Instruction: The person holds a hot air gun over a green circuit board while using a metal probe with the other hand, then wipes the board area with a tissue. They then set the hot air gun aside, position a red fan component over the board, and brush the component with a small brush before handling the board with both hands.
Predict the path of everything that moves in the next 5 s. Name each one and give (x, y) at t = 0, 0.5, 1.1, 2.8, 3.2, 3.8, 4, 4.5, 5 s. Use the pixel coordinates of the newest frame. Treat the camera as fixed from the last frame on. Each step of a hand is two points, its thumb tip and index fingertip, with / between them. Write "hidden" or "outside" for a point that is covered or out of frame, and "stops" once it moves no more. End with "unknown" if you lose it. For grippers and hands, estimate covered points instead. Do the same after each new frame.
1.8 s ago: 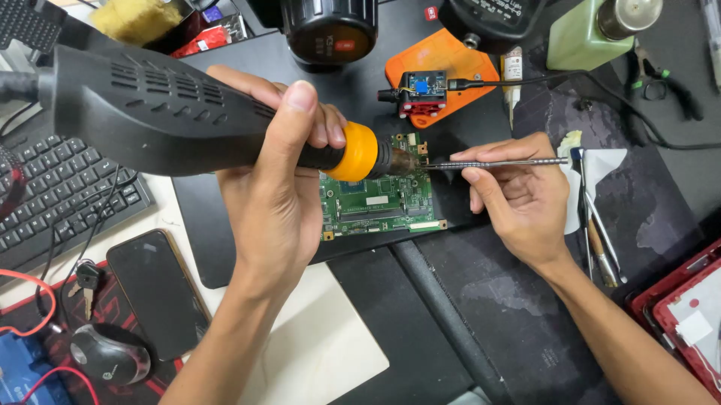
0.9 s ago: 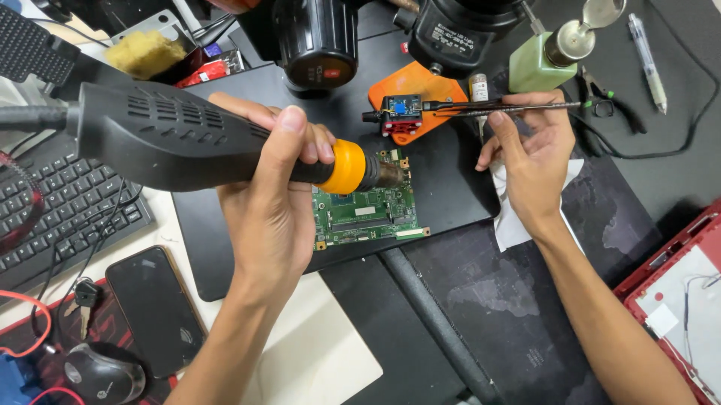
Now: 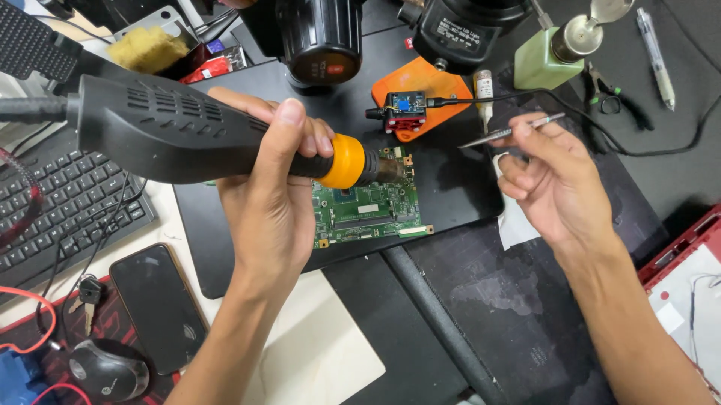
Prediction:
metal tweezers: (511, 130) (502, 142) (486, 157) (474, 166) (473, 165) (484, 160) (486, 159) (478, 166) (473, 169)
right hand: (530, 130)/(522, 126) (499, 150)/(505, 138) (466, 165)/(484, 150) (453, 175)/(469, 159) (454, 174)/(470, 158) (462, 169)/(482, 154) (464, 167)/(483, 152) (457, 174)/(475, 159) (454, 178)/(471, 164)

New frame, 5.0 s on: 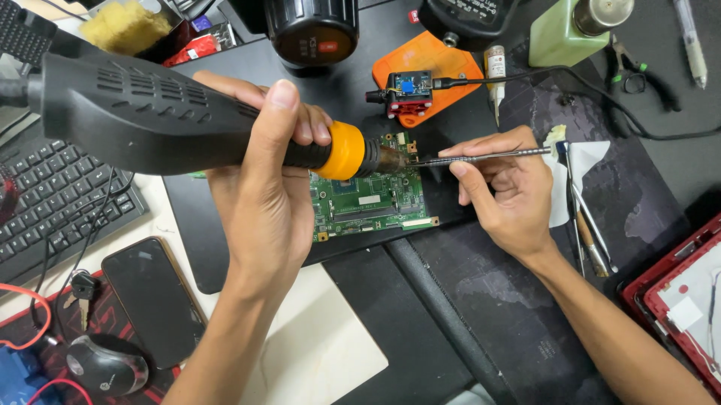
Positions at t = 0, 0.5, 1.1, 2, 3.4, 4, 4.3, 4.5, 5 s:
metal tweezers: (480, 158) (484, 154) (488, 153) (444, 118) (518, 131) (502, 154) (497, 152) stops
small red fan module with blue control board: (409, 92) (409, 92) (409, 92) (406, 101) (414, 126) stops
right hand: (458, 167)/(478, 152) (460, 163)/(479, 147) (464, 162)/(483, 146) (426, 127)/(434, 74) (517, 151)/(504, 134) (493, 160)/(513, 150) (484, 156)/(503, 149) (483, 157)/(501, 150) (475, 161)/(494, 150)

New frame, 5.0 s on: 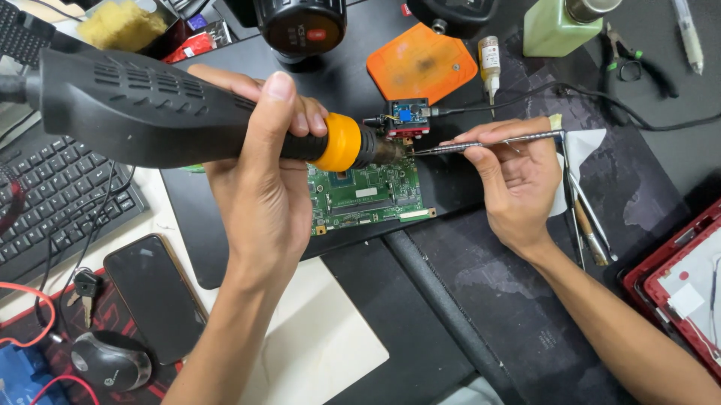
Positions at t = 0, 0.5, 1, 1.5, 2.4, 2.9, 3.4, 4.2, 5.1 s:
metal tweezers: (489, 143) (479, 146) (477, 147) stops
right hand: (471, 150)/(490, 139) (464, 153)/(481, 140) (461, 153)/(477, 141) (462, 154)/(477, 142) (462, 153)/(478, 139) (461, 154)/(476, 140) stops

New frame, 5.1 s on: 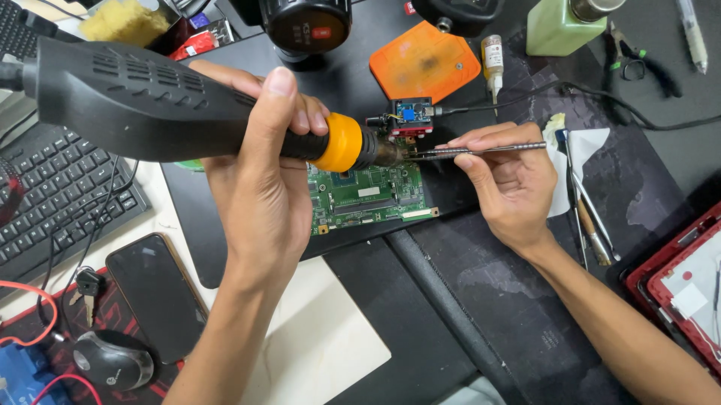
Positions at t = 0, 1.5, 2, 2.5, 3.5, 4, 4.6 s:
black hot air gun with orange collar: (186, 110) (181, 112) (191, 113) (188, 117) (200, 124) (188, 121) (174, 134)
metal tweezers: (477, 151) (477, 152) (480, 150) (492, 147) (503, 147) outside (656, 150)
white tissue: (566, 161) (566, 161) (566, 161) (566, 161) (566, 161) (566, 161) (595, 155)
left hand: (281, 82)/(261, 103) (278, 85)/(259, 105) (286, 87)/(265, 107) (284, 85)/(262, 106) (289, 95)/(267, 113) (289, 92)/(266, 112) (282, 104)/(260, 121)
right hand: (461, 157)/(477, 144) (463, 157)/(477, 145) (465, 155)/(479, 143) (477, 150)/(496, 143) (494, 146)/(514, 142) (684, 150)/(672, 144) (604, 144)/(621, 131)

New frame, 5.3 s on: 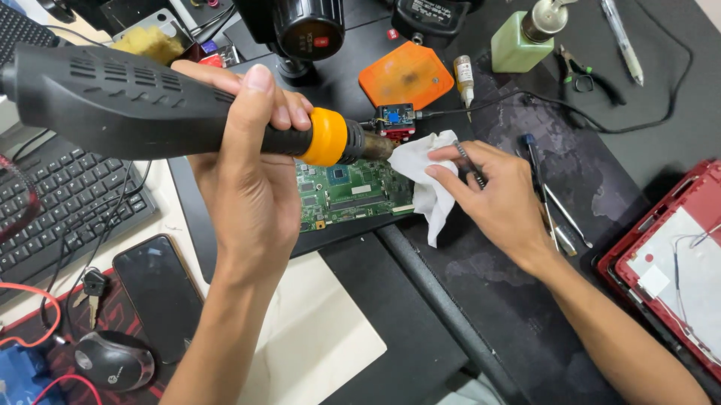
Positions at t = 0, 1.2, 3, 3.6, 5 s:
black hot air gun with orange collar: (164, 110) (203, 102) (209, 104) (208, 101) (202, 98)
metal tweezers: (471, 165) (444, 164) stops
white tissue: (428, 174) (414, 170) stops
left hand: (261, 80)/(243, 101) (285, 82)/(271, 101) stops
right hand: (434, 171)/(433, 156) (415, 167)/(442, 153) stops

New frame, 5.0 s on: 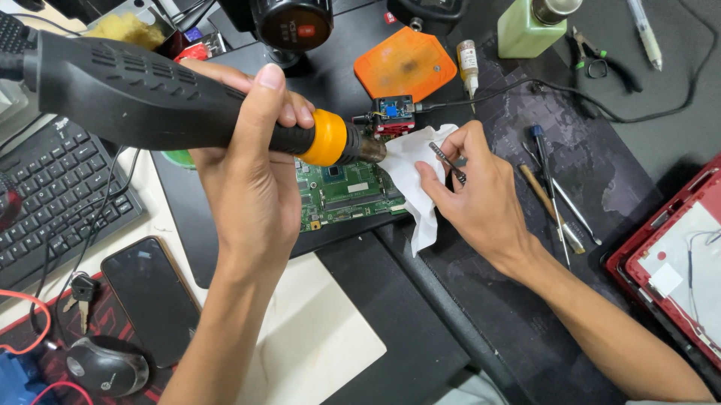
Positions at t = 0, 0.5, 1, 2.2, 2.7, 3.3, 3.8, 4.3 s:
black hot air gun with orange collar: (177, 102) (178, 102) (174, 100) (171, 102) (168, 99) (160, 103) (163, 104) (178, 105)
metal tweezers: (448, 164) (449, 164) (449, 164) (449, 165) (450, 166) (456, 172) (468, 164) (467, 166)
white tissue: (415, 174) (415, 175) (415, 175) (415, 175) (414, 175) (422, 181) (433, 187) (430, 189)
left hand: (272, 81)/(254, 103) (272, 82)/(253, 104) (270, 80)/(249, 105) (268, 80)/(246, 103) (265, 77)/(247, 104) (260, 79)/(238, 99) (258, 82)/(242, 99) (273, 85)/(255, 102)
right hand: (419, 168)/(450, 155) (419, 168)/(452, 155) (419, 167)/(452, 156) (419, 168)/(452, 157) (421, 172)/(427, 153) (418, 189)/(435, 155) (434, 173)/(453, 166) (433, 175)/(447, 166)

